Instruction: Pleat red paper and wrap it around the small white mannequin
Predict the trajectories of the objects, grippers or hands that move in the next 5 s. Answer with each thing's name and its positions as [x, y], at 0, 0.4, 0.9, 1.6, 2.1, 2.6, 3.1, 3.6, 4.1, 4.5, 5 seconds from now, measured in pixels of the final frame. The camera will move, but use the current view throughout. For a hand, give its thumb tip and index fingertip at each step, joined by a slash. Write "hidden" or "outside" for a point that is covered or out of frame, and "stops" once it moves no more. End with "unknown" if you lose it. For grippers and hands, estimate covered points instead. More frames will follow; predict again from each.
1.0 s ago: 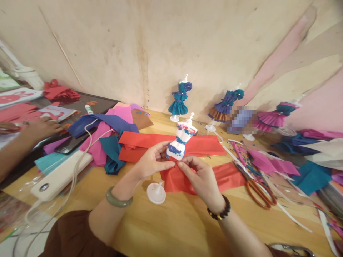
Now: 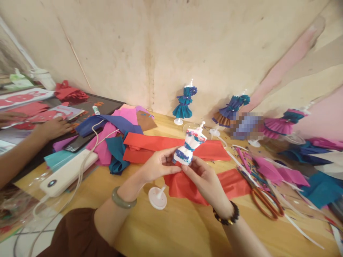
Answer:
small white mannequin with blue paper scraps: [185, 152] [185, 153] [187, 156] [202, 140] [199, 142] [205, 140] [206, 139] [207, 139] [189, 145] stops
partly pleated red paper strip: [196, 188] [196, 190] [195, 193] [198, 173] [200, 178] [203, 178] [203, 181] [204, 177] [197, 186] stops
left hand: [183, 170]/[186, 152] [183, 171]/[186, 151] [183, 173]/[181, 154] [174, 157]/[166, 143] [175, 165]/[185, 170] [175, 162]/[183, 168] [181, 168]/[187, 175] [181, 172]/[190, 174] [184, 163]/[173, 137] [182, 159]/[176, 143] [187, 162]/[180, 153]
right hand: [182, 165]/[180, 159] [183, 166]/[183, 153] [182, 166]/[181, 156] [197, 149]/[195, 142] [193, 149]/[192, 142] [199, 146]/[197, 140] [199, 146]/[198, 141] [201, 147]/[200, 140] [184, 157]/[183, 148] [186, 155]/[185, 147] [184, 154]/[187, 146]

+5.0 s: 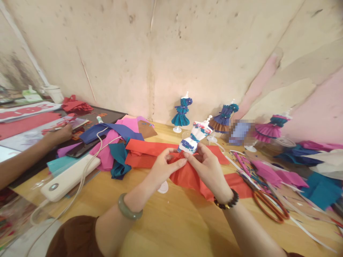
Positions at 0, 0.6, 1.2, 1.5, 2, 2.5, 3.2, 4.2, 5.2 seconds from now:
small white mannequin with blue paper scraps: [190, 144] [189, 144] [187, 145] [187, 146] [182, 141] [182, 141] [181, 141] [185, 142] [185, 143]
left hand: [187, 159]/[181, 154] [186, 158]/[179, 152] [184, 156]/[178, 150] [185, 156]/[177, 149] [180, 151]/[172, 145] [180, 151]/[173, 146] [179, 151]/[171, 146] [181, 153]/[176, 147] [181, 155]/[176, 146]
right hand: [185, 152]/[187, 146] [190, 147]/[186, 149] [190, 148]/[185, 153] [190, 148]/[186, 154] [183, 158]/[183, 160] [182, 156]/[184, 159] [183, 157]/[180, 156] [183, 154]/[186, 158] [184, 155]/[194, 160]

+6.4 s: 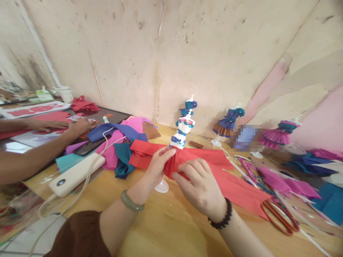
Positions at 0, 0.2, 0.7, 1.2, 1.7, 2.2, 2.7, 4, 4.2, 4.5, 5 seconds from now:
small white mannequin with blue paper scraps: [178, 139] [179, 139] [187, 145] stops
partly pleated red paper strip: [228, 185] [233, 189] [207, 201] [207, 199] [209, 198] [209, 199] [210, 200] stops
left hand: [177, 151]/[173, 152] [177, 151]/[170, 154] [185, 155]/[182, 149] [182, 156]/[180, 147] [187, 160]/[179, 145] [183, 157]/[176, 144] stops
right hand: [179, 176]/[174, 179] [176, 176]/[172, 179] [190, 157]/[193, 155] [185, 159]/[187, 166] [188, 159]/[189, 167] [187, 159]/[188, 167] [187, 162]/[189, 170] [188, 161]/[186, 164] [188, 161]/[184, 162] [188, 160]/[188, 163] [188, 158]/[189, 162]

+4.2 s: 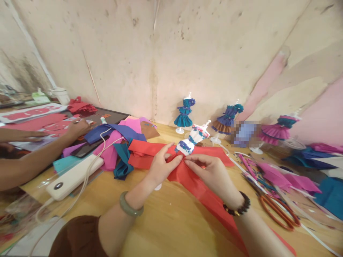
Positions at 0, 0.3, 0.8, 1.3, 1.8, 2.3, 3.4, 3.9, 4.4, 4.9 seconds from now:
small white mannequin with blue paper scraps: [186, 146] [187, 146] [187, 145] [186, 146] [177, 140] [175, 139] [185, 145] stops
partly pleated red paper strip: [210, 198] [210, 198] [210, 200] [210, 199] [233, 199] [222, 188] [202, 189] [206, 190] stops
left hand: [181, 156]/[174, 143] [181, 156]/[174, 144] [181, 156]/[175, 144] [184, 156]/[182, 151] [177, 149]/[176, 154] [175, 148]/[172, 153] [181, 154]/[180, 160] [181, 158]/[183, 155] stops
right hand: [187, 161]/[183, 162] [186, 160]/[186, 162] [187, 158]/[188, 161] [185, 157]/[192, 156] [176, 172]/[178, 158] [174, 177]/[170, 179] [185, 158]/[185, 161] [185, 159]/[185, 162] [186, 161]/[182, 162] [186, 158]/[184, 161]

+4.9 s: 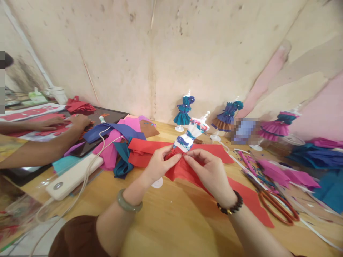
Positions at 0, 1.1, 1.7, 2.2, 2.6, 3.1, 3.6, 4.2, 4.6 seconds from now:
small white mannequin with blue paper scraps: [185, 142] [185, 142] [185, 142] [187, 143] [188, 143] [190, 146] [190, 146] [200, 142] [205, 141]
partly pleated red paper strip: [207, 188] [239, 201] [241, 200] [240, 197] [241, 196] [242, 199] [222, 201] [220, 195] [221, 196]
left hand: [182, 156]/[182, 153] [184, 156]/[184, 154] [184, 155]/[183, 155] [184, 157]/[185, 156] [185, 157]/[187, 156] [179, 150]/[179, 162] [169, 141]/[177, 149] [184, 161]/[186, 163] [181, 159]/[186, 156]
right hand: [186, 156]/[185, 158] [184, 155]/[187, 161] [184, 155]/[187, 160] [185, 154]/[189, 161] [186, 154]/[197, 135] [185, 156]/[193, 137] [186, 155]/[193, 139] [194, 147]/[203, 134] [198, 145]/[206, 134]

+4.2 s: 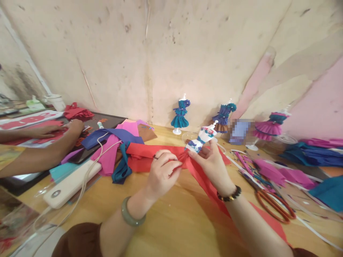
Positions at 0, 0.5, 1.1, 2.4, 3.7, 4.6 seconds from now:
small white mannequin with blue paper scraps: [196, 145] [201, 143] [198, 144] [205, 142] [205, 143] [207, 141]
partly pleated red paper strip: [216, 196] [218, 197] [215, 197] [210, 192] [204, 185] [207, 186]
left hand: [181, 164]/[183, 166] [178, 162]/[182, 159] [178, 166]/[187, 165] [177, 166]/[182, 166] [177, 153]/[175, 161] [182, 158]/[176, 165]
right hand: [190, 150]/[199, 137] [194, 147]/[202, 137] [191, 149]/[200, 138] [196, 146]/[206, 139] [194, 148]/[209, 140] [197, 147]/[212, 139]

